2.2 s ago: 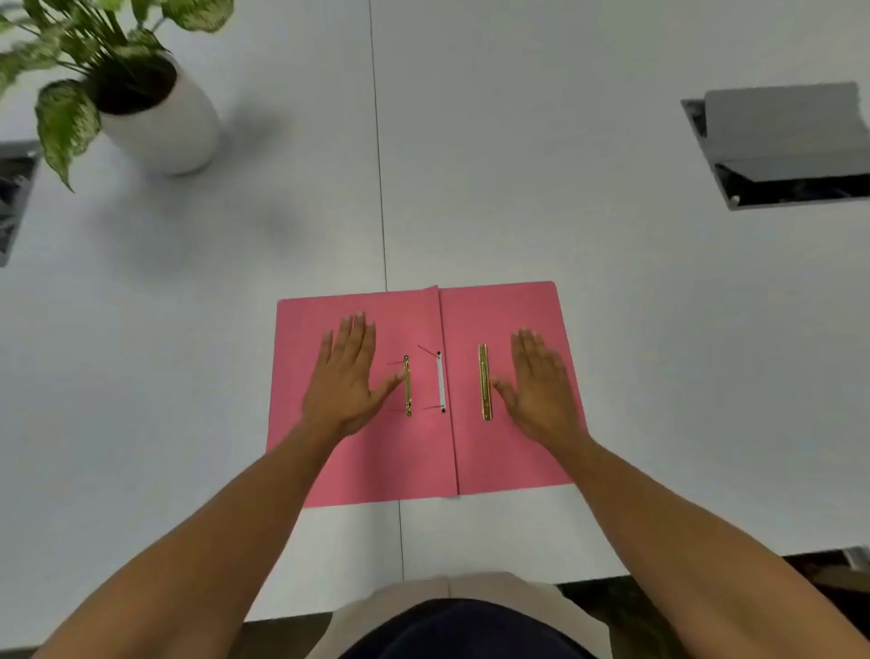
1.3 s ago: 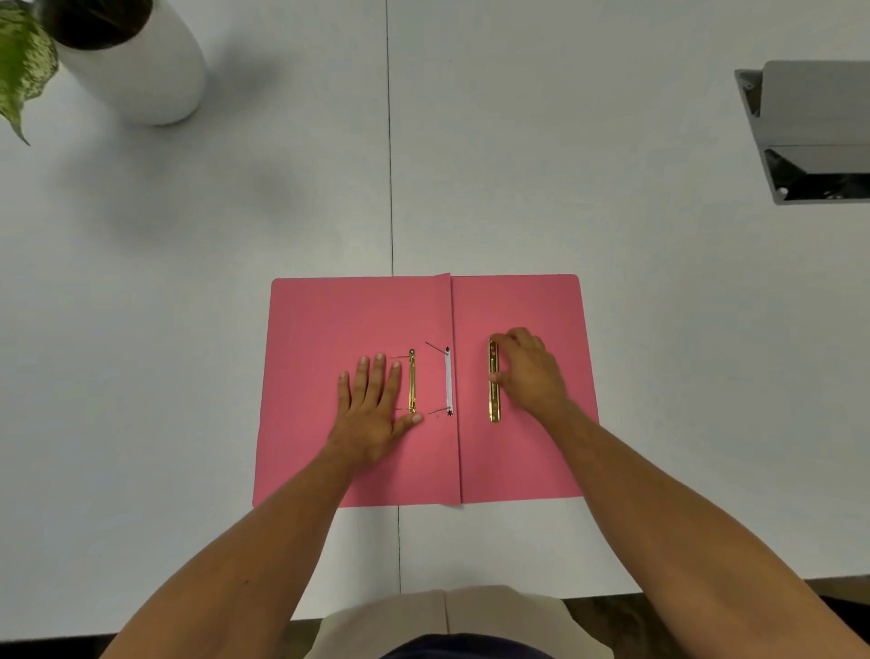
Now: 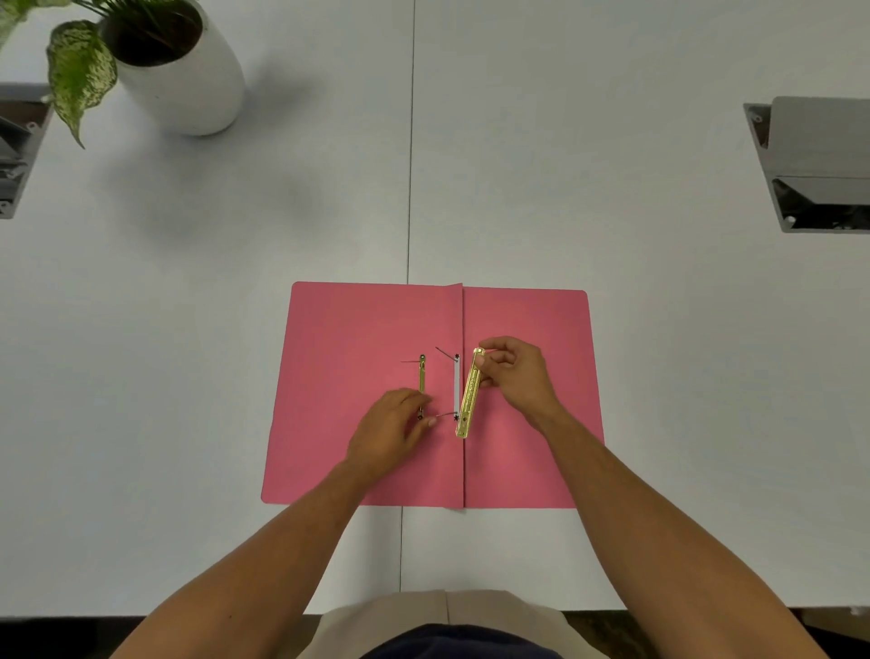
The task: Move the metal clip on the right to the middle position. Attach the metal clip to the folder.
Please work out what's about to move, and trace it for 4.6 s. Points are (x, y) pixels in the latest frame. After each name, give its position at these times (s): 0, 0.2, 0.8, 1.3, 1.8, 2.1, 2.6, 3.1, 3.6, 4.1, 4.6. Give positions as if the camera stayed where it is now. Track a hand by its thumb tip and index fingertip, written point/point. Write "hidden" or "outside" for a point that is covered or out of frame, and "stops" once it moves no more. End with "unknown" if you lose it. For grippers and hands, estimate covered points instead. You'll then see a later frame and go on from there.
gold metal clip bar: (470, 393) (461, 397) (458, 391) stops
left hand: (432, 417)/(427, 398) (432, 418)/(434, 397) (444, 420)/(455, 411) (445, 422)/(455, 415) (443, 414)/(452, 408) (437, 369)/(441, 350) (452, 360)/(459, 353) (454, 362)/(462, 358) (449, 370)/(461, 357) (456, 389)/(456, 364) (448, 390)/(452, 383)
right hand: (479, 362)/(479, 350) (472, 368)/(472, 353) (468, 367)/(467, 348) (463, 359)/(461, 340) (463, 360)/(458, 340) (461, 356)/(456, 340) (464, 352)/(458, 341) (463, 350)/(458, 339) (468, 354)/(461, 343) stops

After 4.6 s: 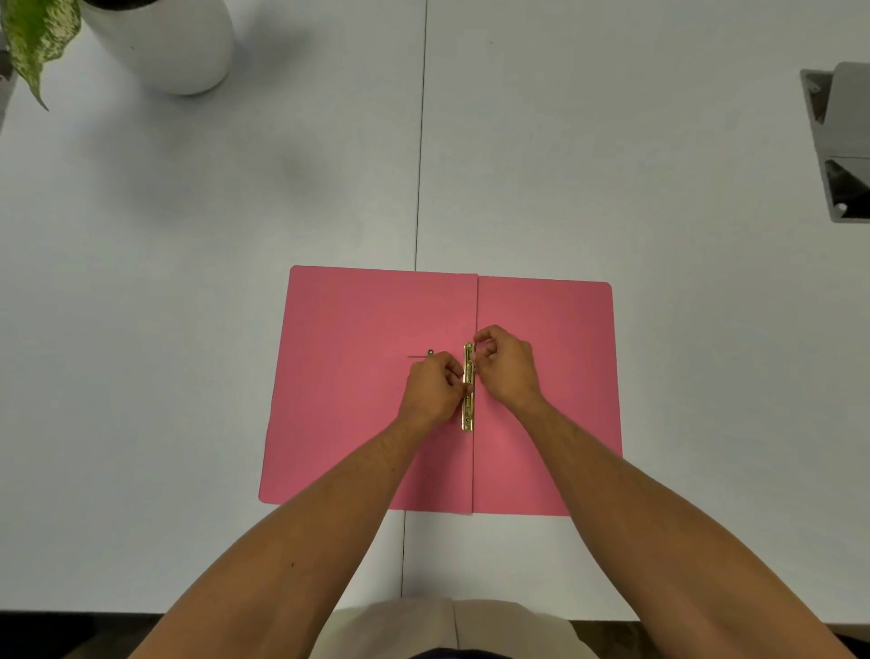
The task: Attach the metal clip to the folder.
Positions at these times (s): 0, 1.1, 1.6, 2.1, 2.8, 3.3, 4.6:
left hand: (457, 389)/(461, 381) (464, 384)/(458, 376) (457, 385)/(458, 378) (459, 385)/(459, 377) (460, 386)/(458, 377) (460, 385)/(458, 378) (455, 380)/(469, 358)
right hand: (483, 356)/(473, 344) (474, 350)/(467, 346) (473, 345)/(481, 346) (470, 342)/(472, 339) (470, 341)/(475, 337) (461, 341)/(466, 337) (460, 338)/(462, 335)

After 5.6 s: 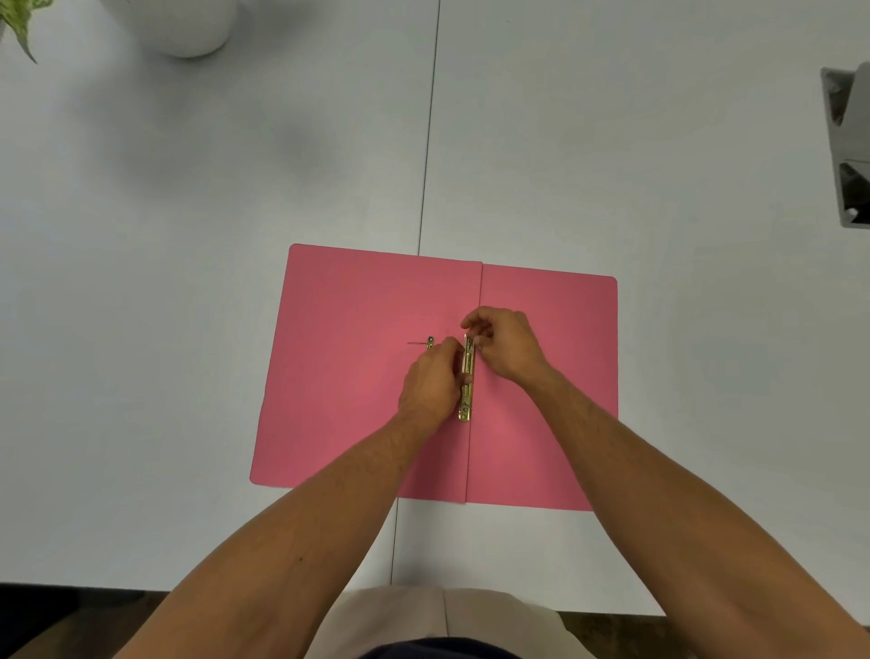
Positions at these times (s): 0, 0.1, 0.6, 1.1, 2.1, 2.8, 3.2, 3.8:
right hand: (484, 341)/(465, 329) (486, 348)/(468, 339) (468, 344)/(461, 343) (471, 341)/(466, 336) (470, 340)/(469, 333) (472, 380)/(477, 384) (478, 421)/(467, 413) (482, 420)/(465, 410)

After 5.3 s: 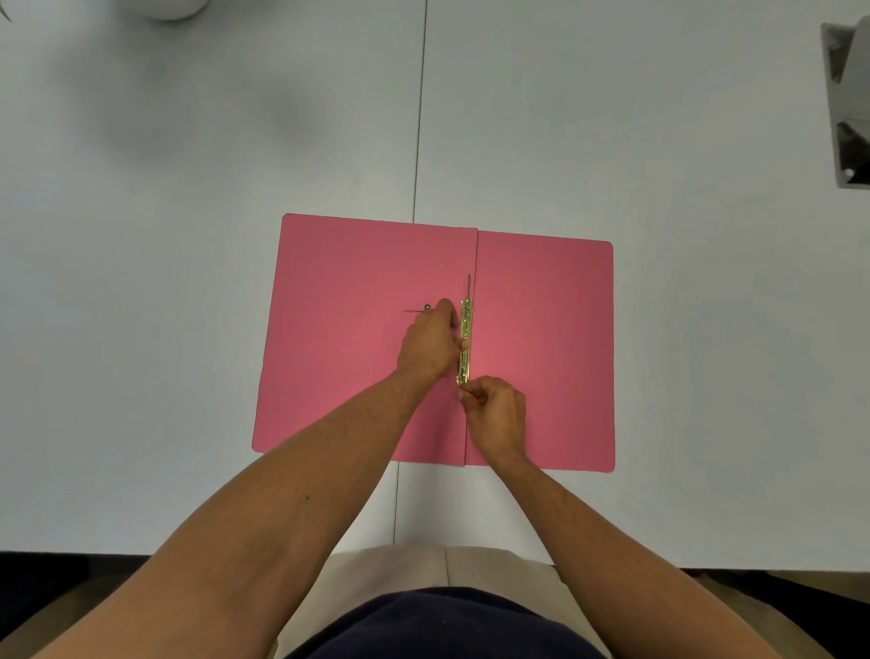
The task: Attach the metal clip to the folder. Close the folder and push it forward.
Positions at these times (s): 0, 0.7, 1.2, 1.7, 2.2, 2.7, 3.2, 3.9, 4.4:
gold metal clip bar: (465, 342) (466, 343) (466, 343) (476, 326) (462, 325) hidden hidden hidden hidden
pink folder: (443, 341) (443, 341) (449, 345) (470, 334) (481, 332) (510, 319) (494, 320) (356, 142) (345, 113)
left hand: (451, 334)/(454, 330) (389, 342)/(378, 328) (344, 354)/(269, 338) (318, 324)/(294, 295) (407, 283)/(414, 260) (469, 377)/(444, 343) (408, 357)/(398, 345) (258, 178)/(257, 154) (252, 142)/(266, 126)
right hand: (465, 395)/(460, 391) (500, 400)/(502, 377) (552, 385)/(611, 374) (594, 380)/(625, 371) (583, 375)/(603, 360) (616, 344)/(577, 352) (553, 356)/(560, 336) (410, 166)/(423, 153) (392, 133)/(410, 119)

